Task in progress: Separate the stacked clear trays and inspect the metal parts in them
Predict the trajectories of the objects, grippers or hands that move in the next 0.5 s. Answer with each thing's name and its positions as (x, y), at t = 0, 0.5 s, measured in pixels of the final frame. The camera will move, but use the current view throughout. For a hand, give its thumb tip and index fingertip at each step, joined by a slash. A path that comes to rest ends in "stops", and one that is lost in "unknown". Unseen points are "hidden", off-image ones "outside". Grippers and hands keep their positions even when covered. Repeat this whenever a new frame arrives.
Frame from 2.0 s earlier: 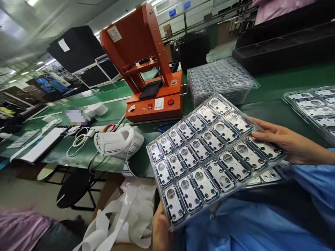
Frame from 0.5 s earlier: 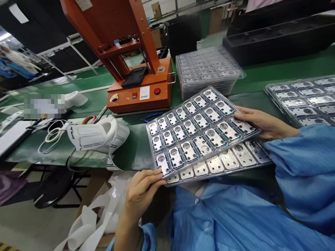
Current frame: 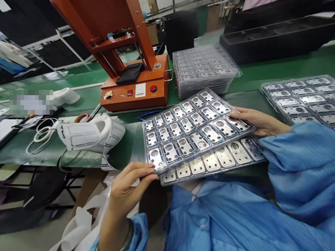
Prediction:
left hand: (152, 176)/(153, 172) (151, 148)/(150, 143)

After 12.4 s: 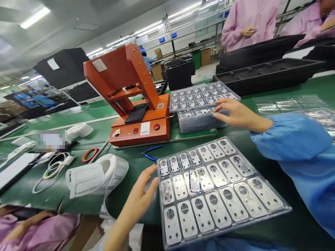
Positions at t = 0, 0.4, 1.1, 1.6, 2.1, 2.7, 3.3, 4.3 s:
small dark blue frame plate: (194, 181) (194, 181) (194, 181) (193, 184) (184, 180) (194, 182) (208, 191) (206, 194)
left hand: (159, 179)/(159, 167) (167, 199)/(168, 184) (183, 202)/(183, 188) (190, 193)/(189, 190) (187, 189)/(183, 195) (198, 191)/(193, 202) (199, 193)/(195, 195) (191, 191)/(189, 193)
right hand: (215, 116)/(214, 115) (201, 183)/(194, 168) (198, 194)/(194, 174) (198, 192)/(193, 177) (201, 189)/(198, 185) (203, 182)/(202, 182) (202, 180)/(204, 183) (201, 187)/(201, 189)

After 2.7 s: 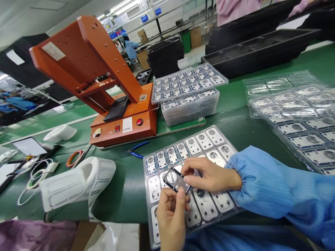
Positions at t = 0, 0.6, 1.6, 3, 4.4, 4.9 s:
small dark blue frame plate: (177, 181) (191, 190) (190, 193) (201, 168) (188, 182) (190, 181)
white roll of adhesive label strip: (80, 183) (80, 183) (80, 183) (80, 183) (80, 183) (83, 192)
left hand: (182, 190)/(178, 201) (183, 192)/(181, 193) (176, 190)/(176, 190) (173, 194)/(175, 192) (128, 216)/(133, 207) (122, 222)/(124, 215)
right hand: (186, 180)/(186, 181) (186, 178)/(188, 180) (185, 185)/(186, 186) (184, 159)/(189, 159) (187, 180)/(184, 176) (189, 179)/(186, 174)

